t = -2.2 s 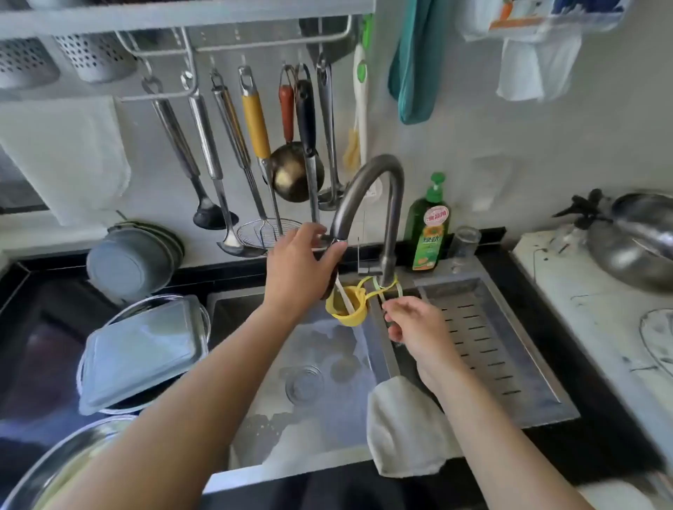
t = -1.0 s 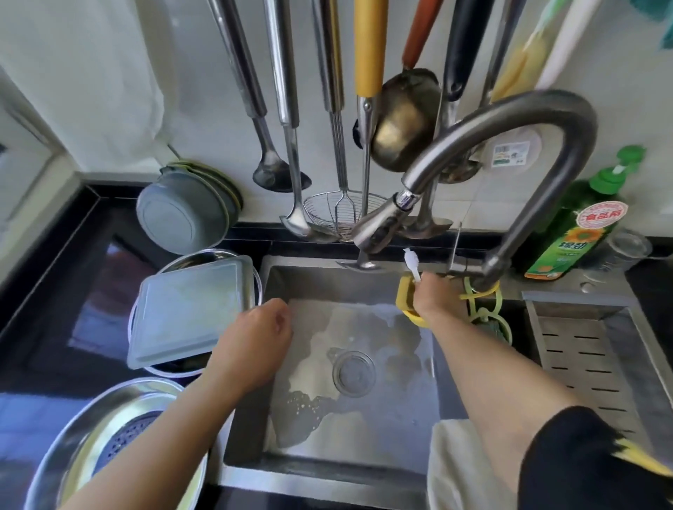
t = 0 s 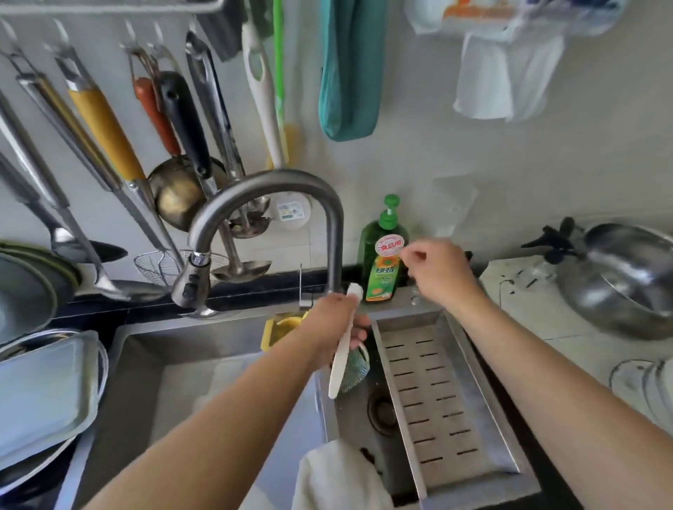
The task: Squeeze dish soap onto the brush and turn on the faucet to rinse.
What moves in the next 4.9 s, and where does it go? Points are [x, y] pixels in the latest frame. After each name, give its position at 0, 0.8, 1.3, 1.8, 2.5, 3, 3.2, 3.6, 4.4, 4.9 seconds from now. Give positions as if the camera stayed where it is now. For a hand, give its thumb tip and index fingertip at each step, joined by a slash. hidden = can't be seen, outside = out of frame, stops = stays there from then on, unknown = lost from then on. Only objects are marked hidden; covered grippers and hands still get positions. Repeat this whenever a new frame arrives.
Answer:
white dish brush: [345, 341] [388, 270] [384, 270] [225, 423] [211, 382] [240, 374] [233, 378] [225, 379] [199, 479] outside
thin metal faucet lever: [301, 286] [301, 286] [301, 286] [301, 286] [304, 269] [303, 270] [304, 270] [304, 269] [299, 287] [299, 287]
off-white dishcloth: [339, 481] [339, 481] [339, 481] [339, 481] [339, 481] [339, 481] [339, 481] [339, 481] [339, 481] [351, 499]
left hand: [353, 297]/[360, 304] [392, 247]/[402, 236] [388, 247]/[397, 235] [224, 394]/[232, 379] [210, 351]/[215, 341] [239, 343]/[243, 336] [228, 345]/[232, 338] [219, 347]/[225, 339] [168, 429]/[173, 440] [160, 460]/[160, 472]
right hand: [405, 253]/[401, 268] [387, 199]/[384, 198] [386, 201]/[384, 200] [282, 322]/[285, 300] [301, 282]/[302, 284] [299, 280]/[301, 281] [298, 280]/[300, 280] [299, 279]/[302, 280] [247, 478]/[236, 485] outside/[298, 486]

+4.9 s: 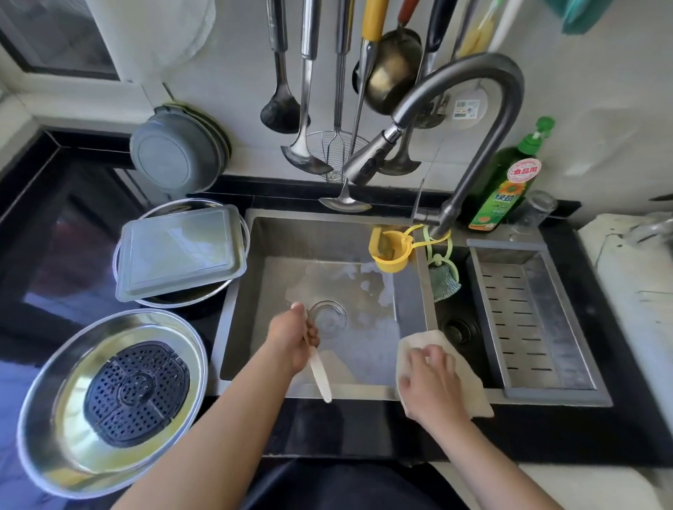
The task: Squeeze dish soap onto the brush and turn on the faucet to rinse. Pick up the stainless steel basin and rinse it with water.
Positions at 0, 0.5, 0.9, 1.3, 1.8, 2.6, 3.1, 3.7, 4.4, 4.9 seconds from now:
white dish brush: [312, 355] [300, 378] [326, 325] [376, 342] [298, 361] [310, 368] [303, 364] [311, 350] [311, 333] [281, 357]
stainless steel basin: [114, 403] [114, 403] [114, 403] [114, 403] [114, 403] [114, 403] [114, 403] [114, 403] [114, 403] [136, 393]
black perforated steamer plate: [137, 392] [137, 392] [137, 392] [137, 392] [137, 392] [157, 391] [150, 389] [121, 362] [169, 252] [171, 253]
off-white dishcloth: [442, 376] [451, 411] [441, 412] stops
left hand: [301, 309]/[307, 315] [289, 330]/[296, 336] [308, 296]/[322, 306] [327, 342]/[305, 316] [98, 439]/[116, 424] [154, 385]/[88, 363] [123, 374]/[108, 378] [81, 393]/[93, 391] [165, 307]/[175, 266] [85, 487]/[42, 491]
right hand: [402, 369]/[407, 353] [421, 423]/[424, 410] [339, 338]/[329, 352] [385, 351]/[375, 358] [303, 361]/[288, 369] [315, 369]/[301, 375] [307, 364]/[294, 372] [315, 353]/[303, 360] [316, 332]/[302, 338] [287, 360]/[274, 367]

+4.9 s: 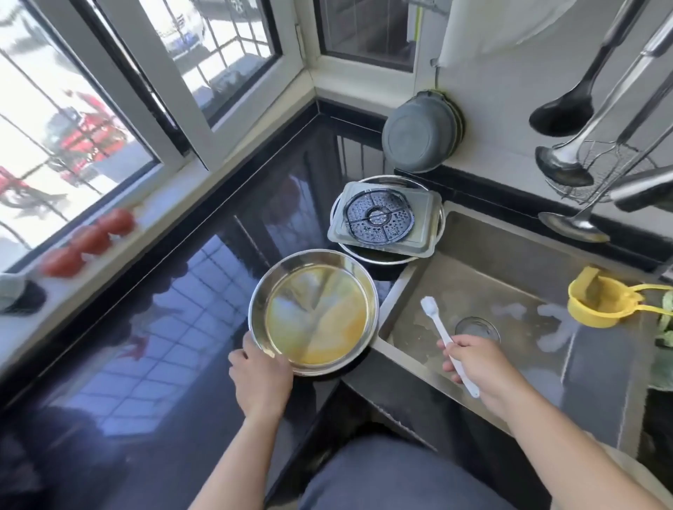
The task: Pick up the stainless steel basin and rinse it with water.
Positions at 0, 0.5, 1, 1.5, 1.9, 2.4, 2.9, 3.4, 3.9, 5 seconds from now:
white dish brush: [449, 345] [481, 359] [533, 366] [638, 414] [664, 447] [603, 370] [608, 371] [660, 397] outside [670, 250]
stainless steel basin: [313, 312] [308, 322] [372, 322] [494, 301] [541, 300] [488, 321] [475, 350] [513, 347] [496, 323] [508, 293]
left hand: [278, 356]/[256, 342] [281, 377]/[281, 367] [324, 357]/[322, 351] [441, 291]/[443, 290] [463, 312]/[492, 298] [447, 292]/[449, 289] [469, 304]/[469, 317] [496, 328]/[499, 324] [505, 264]/[505, 277] [495, 251]/[493, 240]
right hand: [454, 351]/[439, 351] [484, 365]/[469, 364] [536, 372]/[520, 368] [640, 422]/[619, 412] [666, 455]/[642, 443] [609, 374]/[594, 378] [614, 380]/[599, 389] [667, 406]/[651, 417] outside outside

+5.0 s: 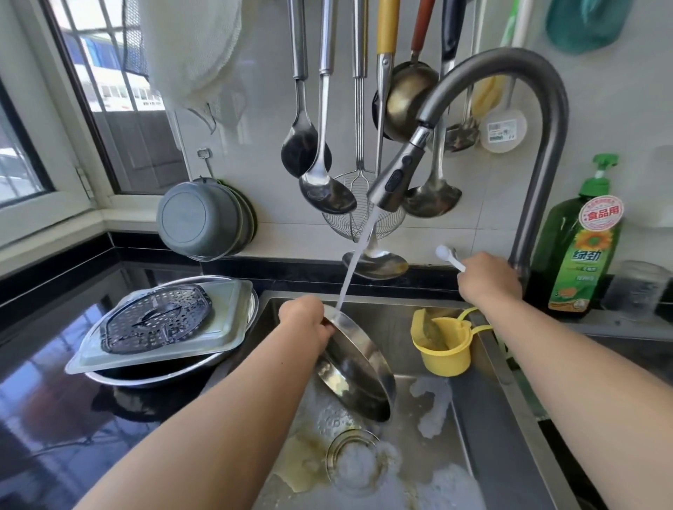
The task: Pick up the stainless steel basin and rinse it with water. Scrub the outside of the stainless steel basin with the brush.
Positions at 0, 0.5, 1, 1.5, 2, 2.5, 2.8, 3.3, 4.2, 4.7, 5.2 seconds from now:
white dish brush: [459, 265] [462, 257] [454, 345] [363, 377] [369, 366] [363, 360] [363, 355] [342, 382] [334, 396] [356, 370] [334, 407]
stainless steel basin: [353, 363] [334, 381] [336, 422] [323, 426] [325, 408] [326, 395] [326, 391] [323, 398] [322, 406] [331, 412] [317, 407]
left hand: [318, 315]/[315, 306] [283, 350]/[287, 335] [276, 382]/[287, 373] [277, 384]/[276, 397] [306, 374]/[315, 392] [311, 381]/[330, 370] [315, 387]/[333, 366] [317, 398]/[326, 358] [317, 414]/[325, 366] [322, 422]/[342, 361] [314, 415]/[327, 362]
right hand: [469, 276]/[472, 274] [473, 270]/[477, 269] [459, 349]/[472, 377] [377, 379]/[353, 347] [386, 368]/[357, 342] [381, 370]/[358, 340] [380, 365]/[358, 335] [356, 387]/[330, 360] [351, 410]/[324, 381] [366, 375]/[344, 349] [346, 411]/[318, 385]

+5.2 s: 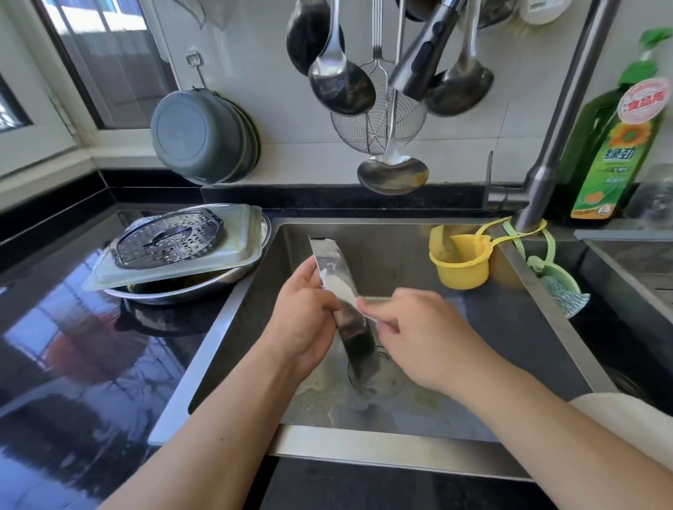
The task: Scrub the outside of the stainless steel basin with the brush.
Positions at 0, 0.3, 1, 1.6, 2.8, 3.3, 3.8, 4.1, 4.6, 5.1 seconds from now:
white dish brush: [363, 307] [353, 302] [355, 303] [368, 314] [368, 284] [378, 313] [395, 305] [395, 298] [384, 313] [371, 307]
stainless steel basin: [345, 310] [337, 315] [333, 301] [339, 304] [369, 309] [357, 310] [346, 298] stops
left hand: [343, 315]/[350, 270] [332, 309]/[340, 262] [320, 287]/[324, 297] [320, 300]/[336, 293] [361, 322]/[364, 288] [341, 323]/[352, 298] [320, 307]/[335, 294] [318, 302]/[332, 290] [322, 300]/[331, 292] [324, 300]/[341, 292]
right hand: [375, 309]/[345, 288] [366, 311]/[339, 289] [368, 308]/[344, 282] [383, 312]/[355, 293] [381, 285]/[356, 261] [388, 313]/[361, 297] [410, 306]/[385, 290] [406, 298]/[381, 280] [393, 312]/[369, 296] [380, 308]/[360, 294]

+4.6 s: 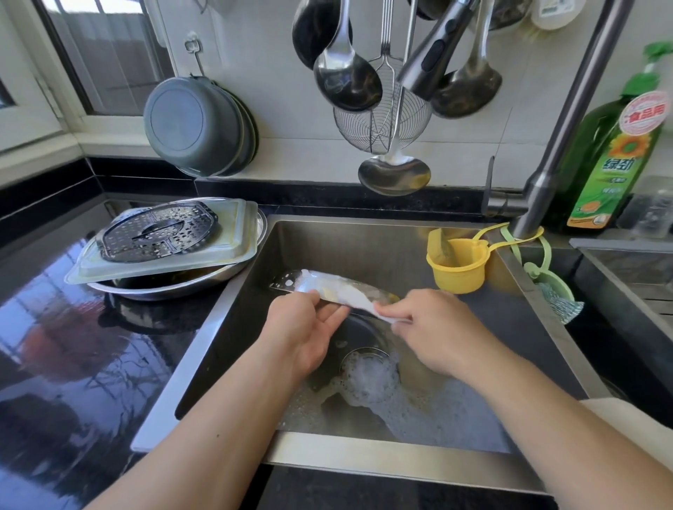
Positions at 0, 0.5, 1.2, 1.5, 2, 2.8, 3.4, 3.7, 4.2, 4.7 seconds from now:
white dish brush: [381, 315] [368, 310] [404, 327] [417, 314] [387, 304] [389, 266] [377, 294] [380, 306] [366, 294] [394, 296]
stainless steel basin: [336, 295] [339, 297] [340, 306] [346, 312] [346, 310] [363, 313] [354, 308] [350, 307] [337, 296] [338, 295]
left hand: [318, 301]/[326, 292] [320, 301]/[338, 293] [305, 299]/[314, 294] [304, 296]/[320, 295] [324, 272]/[348, 278] [349, 330]/[380, 277] [344, 324]/[367, 286] [340, 311]/[360, 283] [336, 287]/[359, 287] [321, 297]/[339, 291]
right hand: [391, 315]/[366, 298] [377, 311]/[357, 296] [421, 327]/[396, 315] [430, 316]/[406, 306] [400, 310]/[377, 289] [402, 269]/[380, 246] [391, 295]/[366, 277] [392, 304]/[367, 290] [373, 295]/[353, 276] [403, 303]/[386, 288]

